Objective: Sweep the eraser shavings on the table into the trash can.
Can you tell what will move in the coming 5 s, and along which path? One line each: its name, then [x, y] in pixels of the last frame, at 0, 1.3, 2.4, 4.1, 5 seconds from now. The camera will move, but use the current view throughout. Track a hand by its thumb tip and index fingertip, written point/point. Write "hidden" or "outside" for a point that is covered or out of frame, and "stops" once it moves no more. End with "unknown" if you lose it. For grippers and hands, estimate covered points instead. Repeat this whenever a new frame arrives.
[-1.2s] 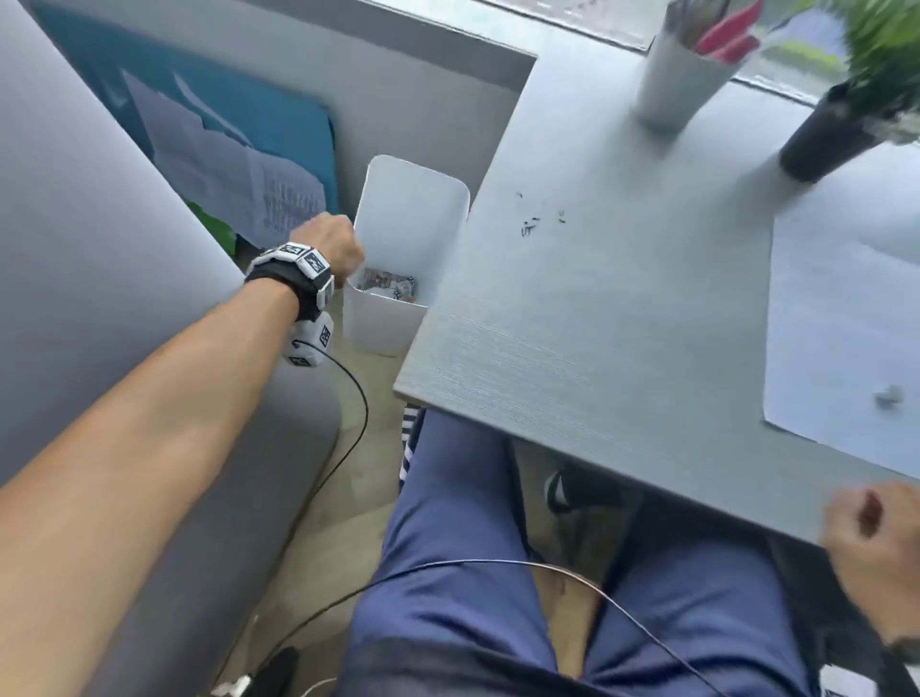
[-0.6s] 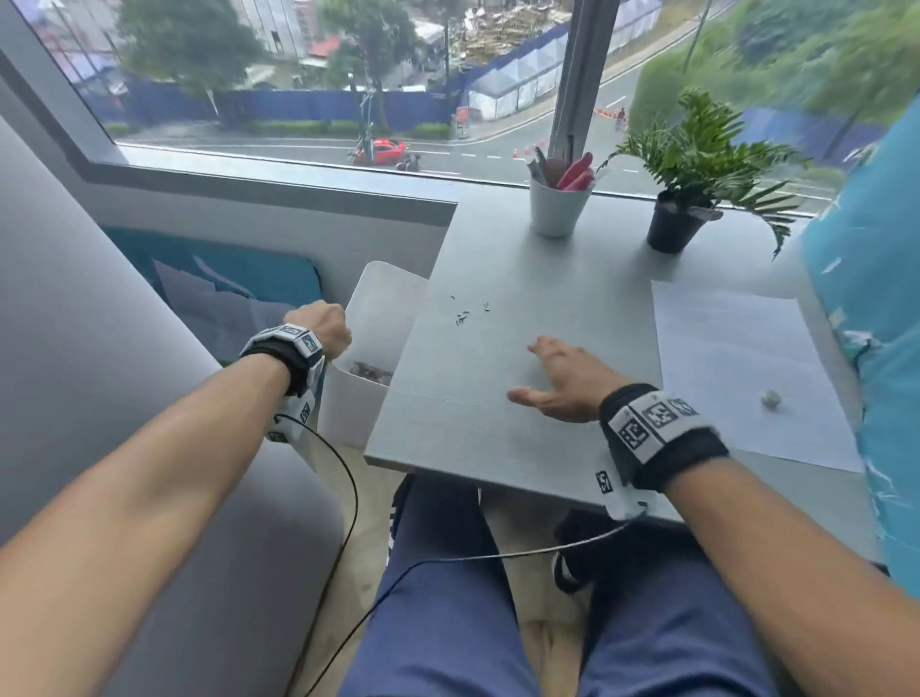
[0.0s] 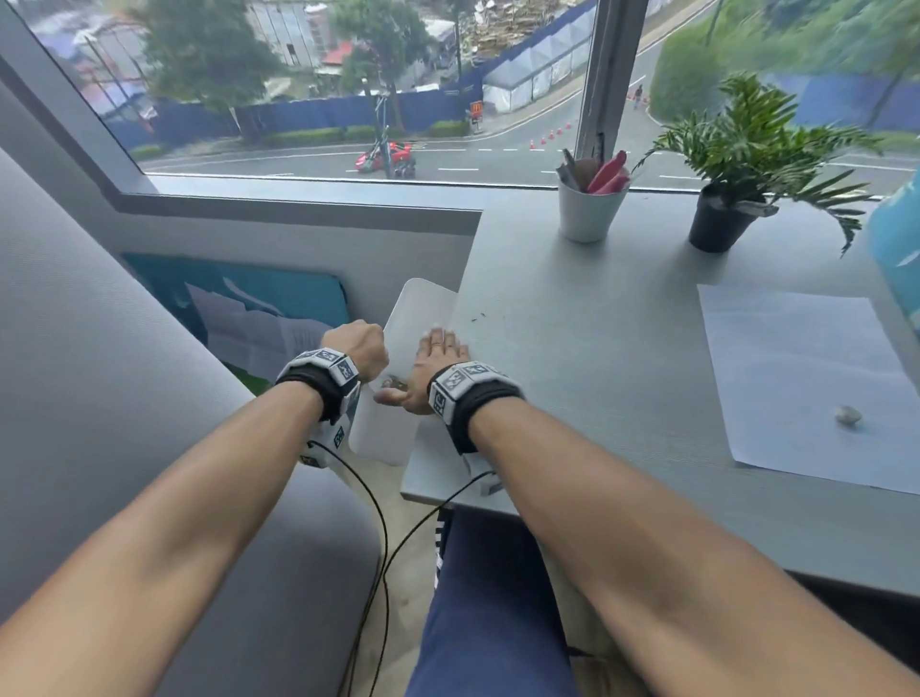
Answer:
small white trash can: [401, 369] [393, 386] [403, 370] hidden hidden
left hand: [376, 348]/[370, 359] [364, 366]/[357, 371] [373, 348]/[367, 360] unknown
right hand: [378, 394]/[433, 334] [384, 396]/[426, 339] [425, 374]/[469, 313] unknown

